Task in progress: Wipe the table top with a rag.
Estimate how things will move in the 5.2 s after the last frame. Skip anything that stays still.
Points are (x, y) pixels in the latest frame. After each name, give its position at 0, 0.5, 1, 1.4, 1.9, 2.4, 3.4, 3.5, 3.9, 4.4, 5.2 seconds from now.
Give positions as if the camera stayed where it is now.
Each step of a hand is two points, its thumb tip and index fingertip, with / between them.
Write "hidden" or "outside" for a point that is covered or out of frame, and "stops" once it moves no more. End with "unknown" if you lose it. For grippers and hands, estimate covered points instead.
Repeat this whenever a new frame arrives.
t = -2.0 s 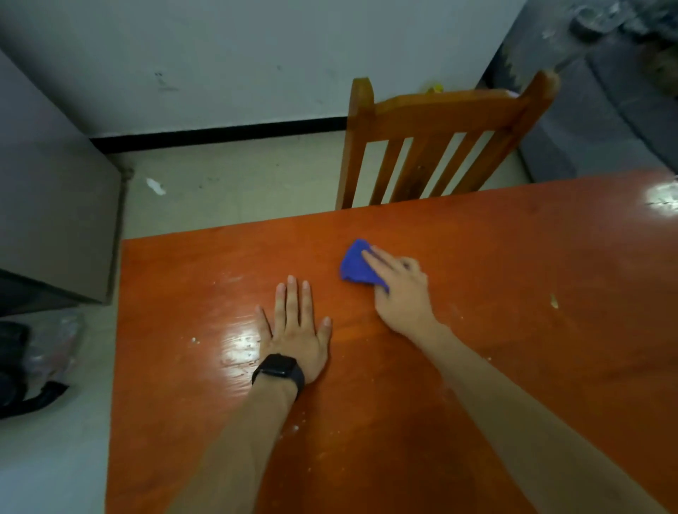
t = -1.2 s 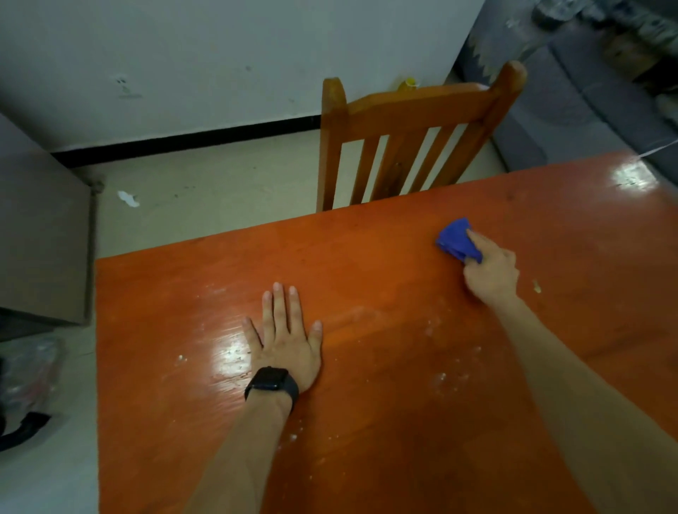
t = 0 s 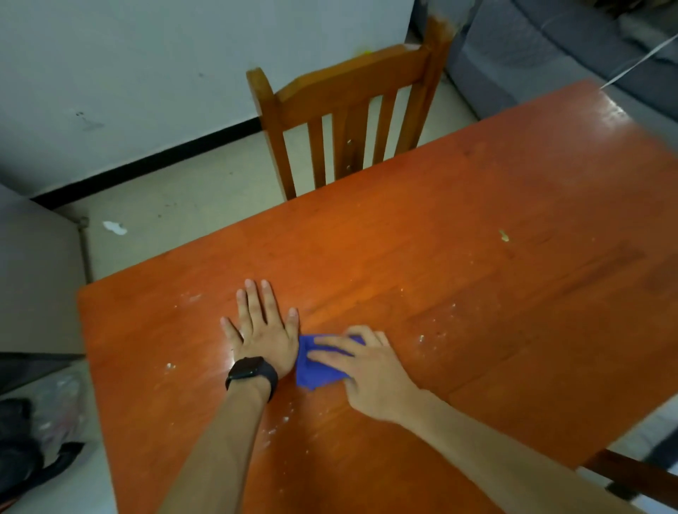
blue rag: (321, 362) (320, 364) (415, 294) (495, 257) (506, 253) (472, 320) (553, 260) (556, 251) (603, 166) (543, 171) (447, 381)
left hand: (291, 307)/(263, 281) (290, 306)/(262, 280) (289, 306)/(262, 281) (292, 306)/(265, 281) (355, 307)/(333, 275) (420, 315)/(399, 282) (465, 252)/(442, 227) (462, 251)/(440, 226) (459, 248)/(439, 223) (459, 248)/(439, 223) (358, 333)/(342, 297)
right hand: (348, 374)/(308, 352) (349, 368)/(307, 348) (435, 323)/(421, 283) (509, 282)/(503, 246) (524, 275)/(516, 245) (498, 327)/(473, 300) (549, 289)/(558, 255) (562, 274)/(570, 237) (593, 176)/(616, 157) (552, 189)/(557, 160) (476, 377)/(446, 345)

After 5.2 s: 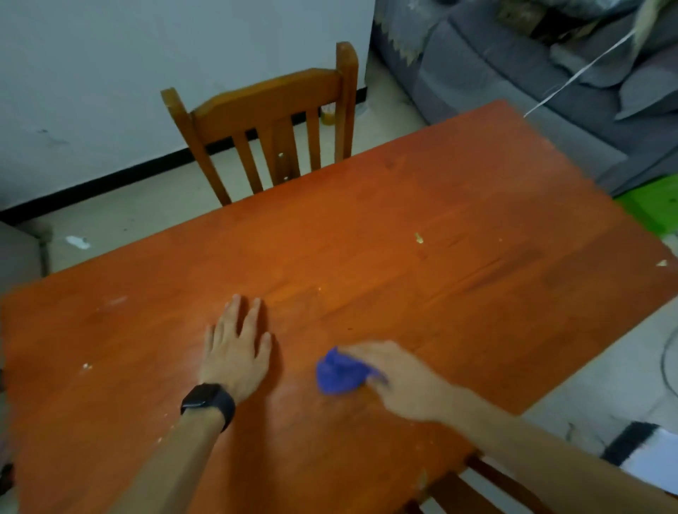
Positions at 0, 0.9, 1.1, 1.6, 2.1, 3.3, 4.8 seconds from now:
blue rag: (343, 372) (215, 441) (329, 374) (261, 436) outside outside (197, 500)
left hand: (266, 330)/(255, 297) (197, 364)/(189, 328) (196, 367)/(187, 330) (198, 370)/(190, 334) (197, 374)/(191, 337) outside outside/(30, 476)
right hand: (371, 368)/(343, 339) (246, 468)/(221, 424) (345, 397)/(330, 363) (285, 464)/(265, 420) outside/(251, 495) outside/(284, 510) outside/(218, 492)

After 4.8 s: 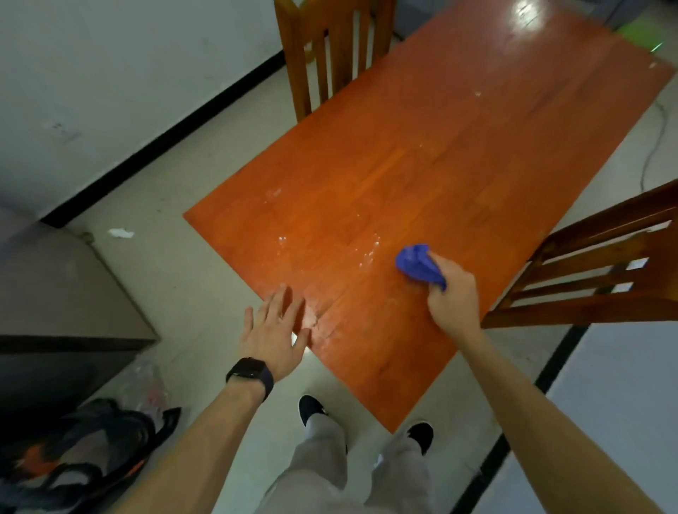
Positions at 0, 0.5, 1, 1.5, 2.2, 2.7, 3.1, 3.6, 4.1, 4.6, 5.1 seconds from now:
blue rag: (420, 265) (373, 298) (371, 308) (412, 196) (360, 188) (355, 224) (353, 222) (323, 159) (274, 153) (255, 147) (234, 162)
left hand: (307, 324)/(299, 292) (292, 319)/(278, 283) (290, 319)/(276, 283) (296, 316)/(280, 282) (298, 313)/(281, 280) (311, 309)/(284, 282) (310, 307)/(283, 279) (224, 216)/(203, 194) (203, 200)/(184, 183) (209, 206)/(191, 188) (201, 204)/(184, 184)
right hand: (439, 284)/(432, 255) (396, 319)/(382, 292) (388, 331)/(375, 305) (421, 211)/(418, 186) (381, 217)/(365, 188) (377, 252)/(359, 225) (373, 247)/(359, 218) (330, 175)/(329, 150) (281, 162)/(274, 142) (269, 155)/(258, 129) (253, 163)/(233, 152)

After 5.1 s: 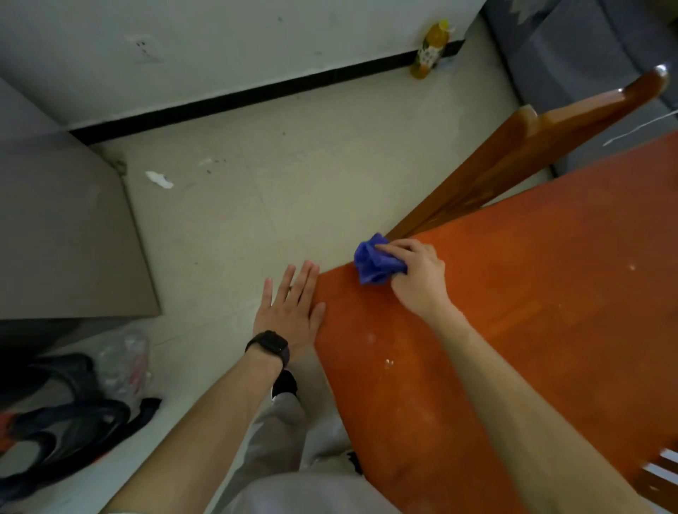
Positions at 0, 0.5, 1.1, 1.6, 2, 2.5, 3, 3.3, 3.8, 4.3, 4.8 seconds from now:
blue rag: (376, 261) (353, 291) (347, 346) (365, 389) (394, 419) (401, 472) outside outside outside outside (338, 414)
left hand: (322, 298)/(311, 263) (321, 299)/(311, 264) (317, 344)/(308, 309) (360, 446)/(347, 411) (360, 447)/(347, 413) (362, 450)/(347, 416) outside outside outside (334, 507)/(349, 444) (294, 386)/(325, 342)
right hand: (398, 275)/(378, 248) (377, 301)/(355, 279) (366, 363)/(343, 339) (389, 404)/(361, 380) (418, 430)/(397, 405) (434, 482)/(402, 458) outside outside outside outside (359, 433)/(344, 395)

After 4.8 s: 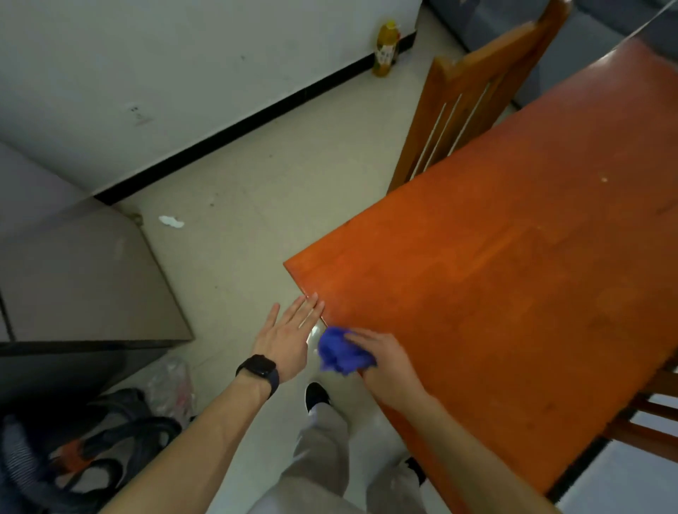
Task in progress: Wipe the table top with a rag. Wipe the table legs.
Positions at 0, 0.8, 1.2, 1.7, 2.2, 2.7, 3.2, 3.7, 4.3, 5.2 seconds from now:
blue rag: (342, 352) (286, 285) (366, 283) (403, 393) (503, 484) outside outside outside (295, 512) (404, 460)
left hand: (300, 337)/(318, 294) (265, 289)/(274, 251) (306, 305)/(329, 271) (339, 349)/(374, 316) (377, 428)/(423, 397) (369, 425)/(420, 400) (316, 459)/(341, 431) (260, 501)/(268, 489) (298, 503)/(303, 486) (407, 428)/(419, 416)
right hand: (363, 364)/(344, 336) (304, 296)/(287, 287) (379, 317)/(369, 276) (396, 460)/(402, 397) outside/(518, 485) outside outside outside/(259, 497) outside/(308, 493) (396, 463)/(419, 472)

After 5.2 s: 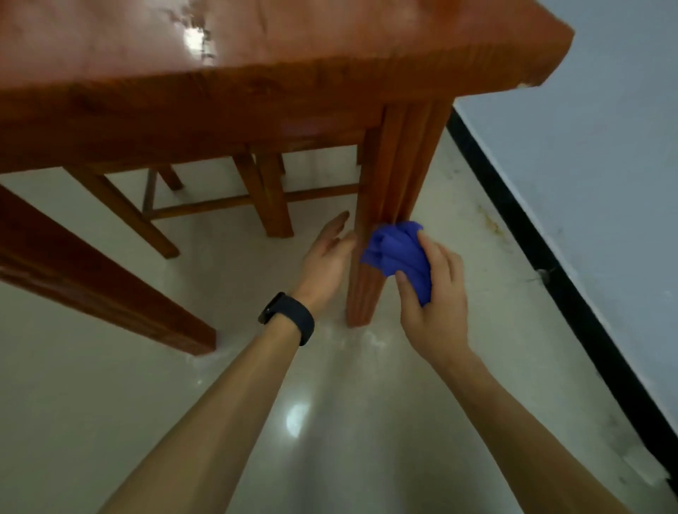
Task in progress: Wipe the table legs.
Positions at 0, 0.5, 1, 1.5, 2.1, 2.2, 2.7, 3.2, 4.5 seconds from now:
blue rag: (400, 255) (377, 258) (384, 200) (419, 153) (434, 188) (448, 150) (407, 263) (415, 226) (410, 262)
left hand: (354, 227)/(348, 207) (345, 236)/(369, 224) (338, 222)/(356, 202) (351, 223)/(365, 195) (384, 218)/(362, 176) (382, 187)/(351, 143) (433, 163)/(383, 119) (423, 163)/(375, 131) (443, 173)/(380, 127)
right hand: (402, 274)/(424, 232) (381, 277)/(374, 247) (383, 221)/(397, 182) (417, 175)/(445, 133) (440, 184)/(453, 160) (464, 141)/(475, 104) (414, 260)/(408, 246) (411, 236)/(411, 212) (410, 265)/(412, 244)

